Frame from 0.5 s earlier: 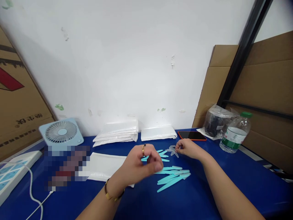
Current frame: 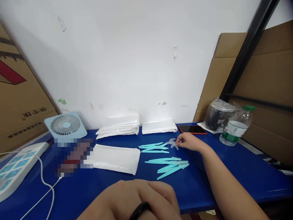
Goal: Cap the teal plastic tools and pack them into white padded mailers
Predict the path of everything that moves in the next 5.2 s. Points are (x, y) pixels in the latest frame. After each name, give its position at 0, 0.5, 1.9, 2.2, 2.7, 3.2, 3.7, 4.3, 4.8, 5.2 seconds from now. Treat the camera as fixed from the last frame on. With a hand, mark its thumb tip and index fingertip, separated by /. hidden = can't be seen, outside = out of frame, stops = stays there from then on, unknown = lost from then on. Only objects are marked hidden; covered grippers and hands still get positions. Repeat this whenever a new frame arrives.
teal plastic eyebrow razor: hidden hidden (163, 151) (156, 145) hidden hidden hidden hidden hidden hidden
teal plastic eyebrow razor: hidden hidden (158, 159) (158, 159) (163, 156) hidden hidden hidden hidden hidden
teal plastic eyebrow razor: hidden hidden hidden hidden (171, 166) (169, 166) (159, 154) hidden hidden hidden
teal plastic eyebrow razor: hidden hidden hidden hidden hidden (171, 169) (171, 169) (169, 161) (159, 155) hidden
right hand: (178, 145)/(178, 146) (177, 159)/(176, 158) (172, 153)/(174, 152) (178, 147)/(180, 147) (173, 157)/(174, 154) (183, 163)/(181, 161) (177, 149)/(178, 149) (182, 165)/(181, 161) (180, 150)/(180, 149) (187, 171)/(183, 165)

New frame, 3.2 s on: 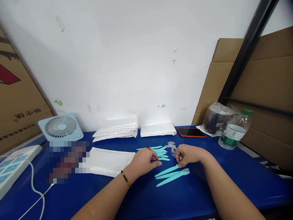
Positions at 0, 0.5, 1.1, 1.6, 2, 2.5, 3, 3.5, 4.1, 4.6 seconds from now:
teal plastic eyebrow razor: (172, 179) (172, 179) (172, 179) (172, 179) (170, 172) (165, 171) stops
teal plastic eyebrow razor: (168, 170) (158, 158) hidden hidden hidden hidden hidden hidden hidden hidden
teal plastic eyebrow razor: (170, 175) (170, 175) (168, 166) (158, 159) hidden hidden hidden hidden hidden hidden
clear plastic cap: hidden hidden hidden hidden hidden (170, 144) (167, 145) (164, 145) (161, 145) hidden
left hand: (161, 164)/(157, 161) (151, 155)/(150, 157) (162, 167)/(158, 169) (152, 158)/(150, 155) (164, 175)/(160, 174) (148, 148)/(150, 146) (146, 146)/(148, 148) (145, 145)/(148, 147) (147, 144)/(149, 146) (148, 147)/(146, 148)
right hand: (182, 168)/(180, 165) (177, 153)/(177, 153) (181, 170)/(180, 166) (179, 154)/(179, 153) (186, 177)/(182, 170) (173, 145)/(172, 146) (170, 144)/(169, 146) (165, 145)/(164, 146) (160, 144)/(160, 145) (172, 146)/(171, 146)

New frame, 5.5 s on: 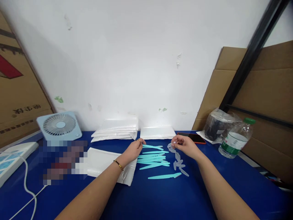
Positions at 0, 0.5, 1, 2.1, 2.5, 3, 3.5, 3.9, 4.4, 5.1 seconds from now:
clear plastic cap: hidden hidden hidden hidden hidden hidden (171, 156) (168, 141) (168, 144) (168, 146)
clear plastic cap: (173, 144) (170, 143) (166, 146) (170, 153) (167, 153) (166, 151) hidden hidden hidden hidden
left hand: (143, 144)/(145, 145) (144, 141)/(144, 143) (146, 141)/(146, 144) (147, 152)/(146, 154) (147, 152)/(146, 154) (147, 150)/(147, 150) (147, 150)/(146, 154) (146, 146)/(146, 149) (147, 146)/(147, 149) (149, 152)/(148, 154)
right hand: (173, 145)/(172, 144) (170, 139)/(173, 141) (166, 141)/(168, 143) (171, 156)/(171, 155) (168, 155)/(166, 155) (168, 152)/(165, 152) (170, 158)/(168, 155) (172, 142)/(172, 141) (167, 145)/(167, 144) (169, 147)/(169, 147)

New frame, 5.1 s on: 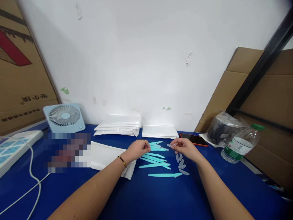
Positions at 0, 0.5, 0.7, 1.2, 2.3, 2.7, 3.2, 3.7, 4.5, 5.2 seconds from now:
clear plastic cap: hidden hidden hidden hidden hidden hidden (178, 159) (169, 153) (163, 152) hidden
clear plastic cap: (170, 145) (170, 139) (169, 140) (163, 145) (165, 146) (162, 146) hidden hidden hidden hidden
left hand: (151, 149)/(149, 151) (151, 143)/(149, 145) (151, 144)/(149, 145) (153, 146)/(151, 148) (149, 146)/(148, 147) (152, 147)/(150, 147) (152, 156)/(151, 156) (150, 151)/(149, 153) (153, 151)/(152, 152) (150, 150)/(148, 153)
right hand: (172, 147)/(171, 146) (173, 140)/(171, 139) (172, 142)/(170, 138) (167, 147)/(164, 143) (168, 146)/(166, 147) (164, 147)/(161, 148) (179, 159)/(176, 157) (172, 155)/(169, 156) (165, 152)/(163, 153) (176, 156)/(173, 153)

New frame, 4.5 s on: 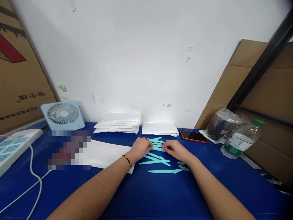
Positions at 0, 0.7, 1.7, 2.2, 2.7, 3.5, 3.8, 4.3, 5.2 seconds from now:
teal plastic eyebrow razor: (153, 162) (153, 162) (153, 162) (153, 162) (153, 162) (160, 160) (159, 154) (160, 155) (158, 151)
clear plastic cap: hidden (182, 160) (182, 160) (182, 160) (180, 159) (176, 157) (172, 155) (171, 155) hidden
clear plastic cap: hidden (176, 151) (170, 151) (169, 150) (168, 151) hidden hidden hidden hidden
left hand: (152, 148)/(152, 149) (150, 147)/(148, 150) (150, 149)/(148, 152) (149, 148)/(146, 152) (149, 147)/(145, 151) (155, 160)/(153, 158) (151, 152)/(151, 155) (153, 155)/(153, 155) (154, 152)/(154, 150)
right hand: (165, 148)/(162, 150) (176, 153)/(173, 149) (171, 152)/(170, 153) (173, 151)/(170, 153) (171, 152)/(168, 154) (179, 159)/(178, 158) (174, 156)/(174, 156) stops

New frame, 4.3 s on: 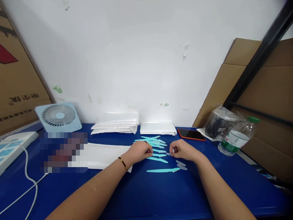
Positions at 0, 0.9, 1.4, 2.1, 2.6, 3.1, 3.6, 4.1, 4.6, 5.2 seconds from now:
teal plastic eyebrow razor: (163, 170) (163, 170) (163, 170) (163, 170) (165, 163) (164, 163) hidden hidden hidden hidden
teal plastic eyebrow razor: (157, 159) (157, 159) (160, 156) (161, 152) hidden hidden hidden hidden hidden hidden
clear plastic cap: (182, 167) (182, 167) (182, 167) (182, 167) (178, 163) (174, 163) hidden hidden hidden hidden
clear plastic cap: (180, 163) (180, 163) (171, 158) hidden hidden hidden hidden hidden hidden hidden
bunch of teal eyebrow razors: hidden hidden hidden hidden (152, 143) (152, 143) (158, 147) (168, 151) (169, 149) (169, 163)
left hand: (151, 155)/(151, 155) (153, 151)/(152, 150) (153, 158)/(152, 157) (160, 161)/(159, 155) (154, 162)/(155, 166) (155, 160)/(156, 164) (158, 162)/(152, 136) (162, 160)/(163, 153) (174, 148)/(171, 146) (172, 164)/(167, 160)
right hand: (174, 155)/(173, 155) (173, 154)/(171, 155) (174, 160)/(173, 160) (177, 160)/(175, 156) (184, 165)/(181, 164) (181, 165)/(178, 165) (174, 164)/(170, 147) (172, 159)/(165, 148) (168, 145)/(164, 128) (167, 172)/(163, 152)

